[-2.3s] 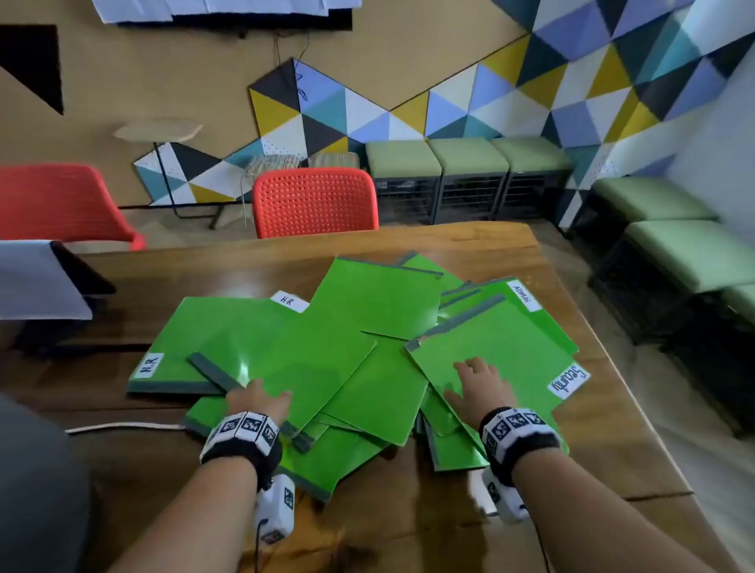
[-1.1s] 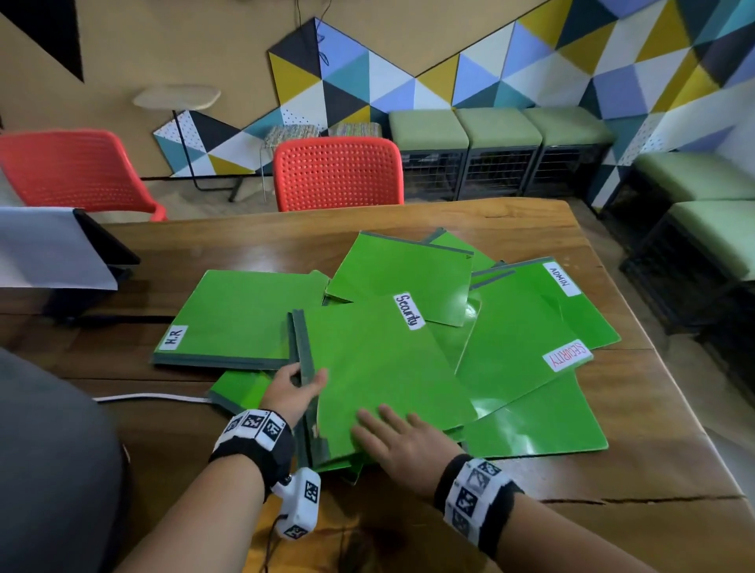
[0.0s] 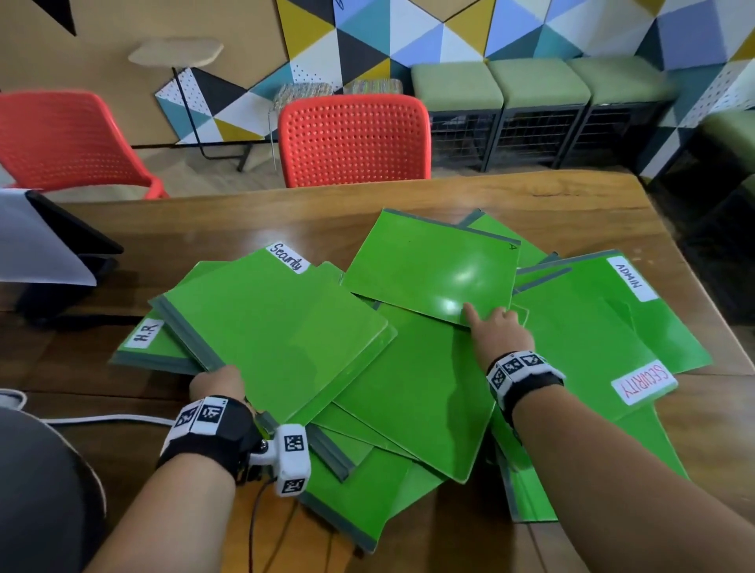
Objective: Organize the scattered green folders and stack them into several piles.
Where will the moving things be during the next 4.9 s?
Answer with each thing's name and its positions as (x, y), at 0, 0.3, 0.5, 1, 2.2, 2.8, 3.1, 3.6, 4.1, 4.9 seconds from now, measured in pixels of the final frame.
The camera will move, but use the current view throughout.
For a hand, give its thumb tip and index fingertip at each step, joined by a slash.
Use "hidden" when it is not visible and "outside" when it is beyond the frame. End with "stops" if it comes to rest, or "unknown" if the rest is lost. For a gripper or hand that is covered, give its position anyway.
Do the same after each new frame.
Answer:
green folder with black Security label: (269, 331) (244, 329) (254, 353) (236, 364) (386, 357) (514, 388) (478, 378) (471, 386) (405, 398) (396, 377)
green folder with H.R label: (163, 331) (121, 344) (113, 352) (71, 340) hidden hidden hidden hidden hidden hidden
plain green folder with grey spine: (434, 266) (443, 276) (447, 329) (451, 347) hidden hidden hidden hidden hidden hidden
plain green folder with grey spine: (419, 388) (419, 388) (419, 388) (419, 388) hidden (413, 354) (397, 335) hidden hidden hidden
plain green folder with grey spine: (344, 443) (344, 443) (344, 443) (344, 443) (344, 443) (344, 443) (344, 443) (357, 351) hidden hidden
left hand: (233, 372)/(224, 377) (200, 388)/(190, 382) (191, 401)/(187, 392) (154, 413)/(106, 388) (286, 386)/(272, 356) (383, 429)/(356, 396) (351, 432)/(375, 410) (338, 421)/(306, 368) (317, 414)/(309, 420) (343, 422)/(305, 394)
right hand: (486, 343)/(468, 304) (489, 358)/(488, 350) (546, 405)/(533, 381) (540, 393)/(550, 400) (506, 353)/(491, 333) (586, 410)/(597, 410) (551, 395)/(573, 388) (547, 401)/(570, 379) (478, 397)/(493, 377) (586, 465)/(597, 432)

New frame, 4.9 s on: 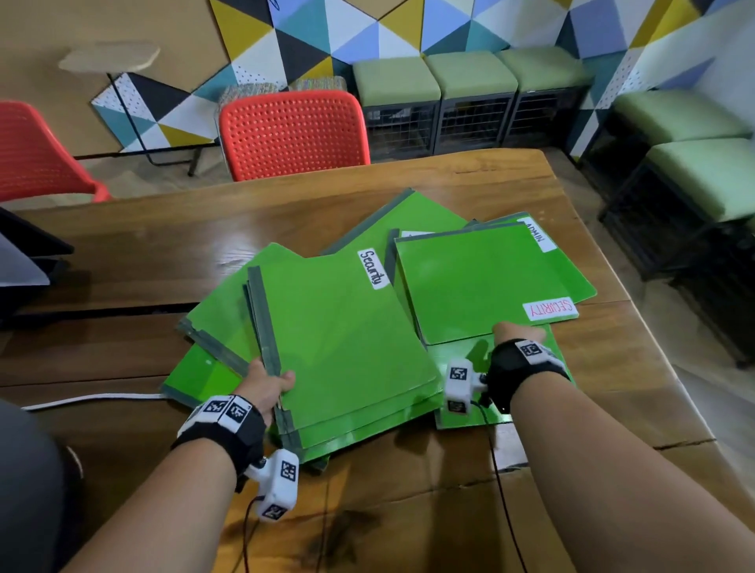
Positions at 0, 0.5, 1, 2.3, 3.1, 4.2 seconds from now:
green folder with black Security label: (342, 337) (334, 337) (330, 349) (334, 288) hidden hidden
green folder with red SECURITY label: (481, 284) (476, 275) (485, 293) (326, 424) (294, 508) hidden
green folder with torn white label: (484, 366) (484, 366) (484, 366) (522, 340) (349, 364) (342, 312)
left hand: (297, 377)/(263, 361) (277, 373)/(255, 359) (272, 397)/(242, 381) (279, 446)/(246, 399) (288, 374)/(243, 392) (268, 344)/(220, 283)
right hand: (495, 381)/(505, 357) (444, 341)/(454, 313) (431, 357)/(435, 311) (491, 407)/(447, 356) (391, 386)/(405, 345) (416, 321)/(442, 251)

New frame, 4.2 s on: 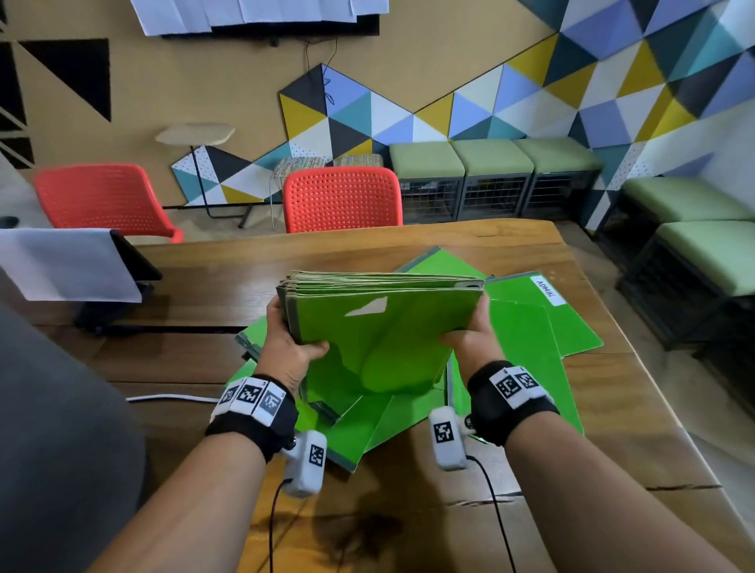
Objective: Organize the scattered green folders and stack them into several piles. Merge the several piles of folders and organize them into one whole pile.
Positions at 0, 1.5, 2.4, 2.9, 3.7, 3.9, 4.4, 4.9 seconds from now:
green folder with torn white label: (380, 337) hidden (447, 566) (441, 537) stops
glossy bright green folder: (531, 354) (531, 354) (531, 354) (511, 367) (478, 344) (418, 349) (338, 413) (334, 391)
green folder with black ADMIN label: (428, 314) (428, 314) (428, 314) (428, 314) (428, 314) (428, 314) (428, 314) (457, 352)
green folder with small white mark: (256, 337) (256, 337) (256, 337) (325, 349) (324, 343) (320, 369) (246, 401) (242, 383)
plain green folder with grey spine: (336, 428) (336, 428) (336, 428) (336, 428) (336, 428) (336, 428) (336, 428) (288, 326)

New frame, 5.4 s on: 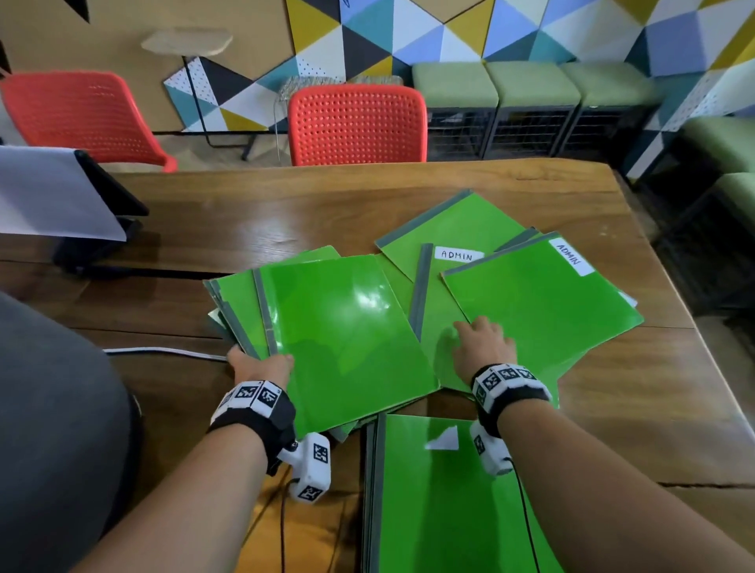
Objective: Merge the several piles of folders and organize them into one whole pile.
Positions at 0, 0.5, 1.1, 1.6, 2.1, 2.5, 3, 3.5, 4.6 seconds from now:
glossy bright green folder: (342, 340) (311, 302) (377, 347) (367, 308) (391, 321) (409, 335) (409, 333) (430, 268) (443, 381)
green folder with blue ADMIN label: (543, 301) (530, 313) hidden hidden hidden hidden hidden hidden hidden
green folder with black ADMIN label: (454, 313) (448, 321) (501, 332) (496, 288) (498, 310) (501, 308) (485, 300) (514, 155) hidden
green folder with small white mark: (242, 310) (203, 284) (291, 303) hidden hidden hidden hidden hidden hidden
plain green folder with grey spine: (305, 343) (321, 407) (373, 451) (388, 407) (408, 418) (407, 427) (406, 434) hidden hidden
left hand: (287, 360)/(236, 346) (249, 333)/(213, 319) (315, 359)/(278, 324) (310, 327)/(302, 331) (341, 334)/(336, 319) (368, 338)/(344, 327) (370, 335)/(335, 319) (351, 304)/(343, 270) (371, 427)/(352, 404)
right hand: (457, 348)/(456, 321) (502, 373)/(471, 329) (505, 403)/(556, 373) (565, 340)/(564, 320) (514, 353)/(504, 345) (523, 359)/(530, 349) (486, 358)/(495, 342) (512, 297)/(533, 264) (541, 416)/(550, 404)

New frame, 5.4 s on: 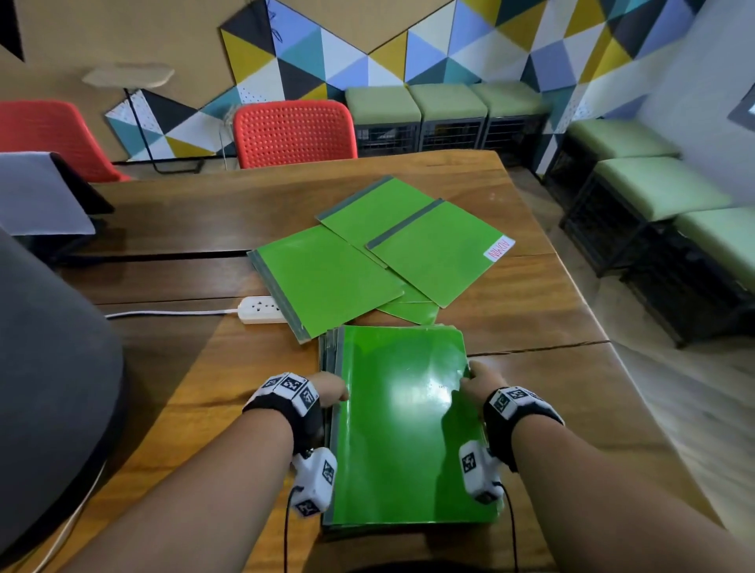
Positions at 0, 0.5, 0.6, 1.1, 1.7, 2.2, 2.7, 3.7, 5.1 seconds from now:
green folder with red ADMIN label: (441, 252) (441, 252) (441, 252) (440, 237) (440, 238) (350, 227) (294, 264) (346, 248) (400, 255)
green folder with red SECURITY label: (375, 215) (375, 215) (375, 215) (375, 215) (375, 215) (375, 215) (375, 215) (415, 244) hidden
plain green folder with grey spine: (327, 280) (327, 280) (327, 280) (329, 279) (326, 278) (304, 290) (285, 333) (346, 319) hidden
plain green folder with grey spine: (413, 307) (413, 307) (413, 307) (413, 307) (413, 307) (413, 307) (413, 307) (424, 300) (383, 316)
left hand: (336, 393)/(338, 393) (308, 318)/(317, 304) (300, 304)/(305, 294) (295, 291)/(279, 289) (290, 287)/(268, 255) (265, 259)/(269, 255) (250, 283)/(223, 254) (306, 263)/(298, 260) (334, 272)/(327, 271)
right hand: (462, 382)/(460, 380) (441, 329)/(447, 322) (436, 310)/(444, 297) (414, 288)/(422, 264) (426, 284)/(401, 258) (377, 276)/(346, 255) (380, 282)/(373, 267) (433, 277)/(434, 271) (440, 261)/(447, 270)

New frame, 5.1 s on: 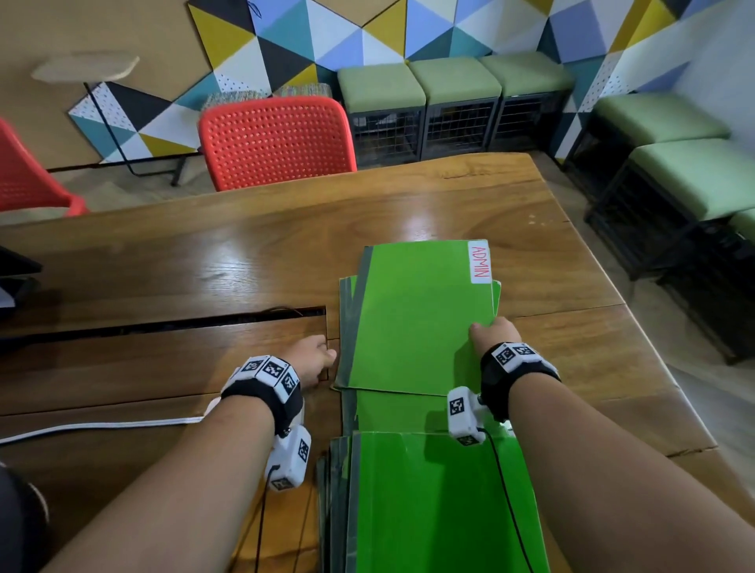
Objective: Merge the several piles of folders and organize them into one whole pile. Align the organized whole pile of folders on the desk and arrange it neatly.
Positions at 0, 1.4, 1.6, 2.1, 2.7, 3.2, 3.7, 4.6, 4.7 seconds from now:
green folder with red ADMIN label: (419, 317) (367, 233) (370, 248) (380, 324) (411, 410) outside outside (440, 538) (433, 505)
plain green folder with grey spine: (401, 408) (375, 367) (379, 373) hidden hidden hidden hidden hidden hidden
left hand: (333, 351)/(324, 342) (306, 313)/(292, 302) (304, 313)/(285, 290) (312, 354)/(291, 316) (311, 408)/(287, 384) outside (359, 571)/(347, 550) (353, 556)/(324, 484) (334, 542)/(322, 494)
right hand: (474, 328)/(482, 336) (445, 287)/(443, 256) (448, 288)/(466, 241) (466, 353)/(461, 314) (497, 385)/(496, 359) (530, 542)/(520, 535) (506, 556)/(515, 554) (527, 521)/(530, 466) (533, 501)/(544, 436)

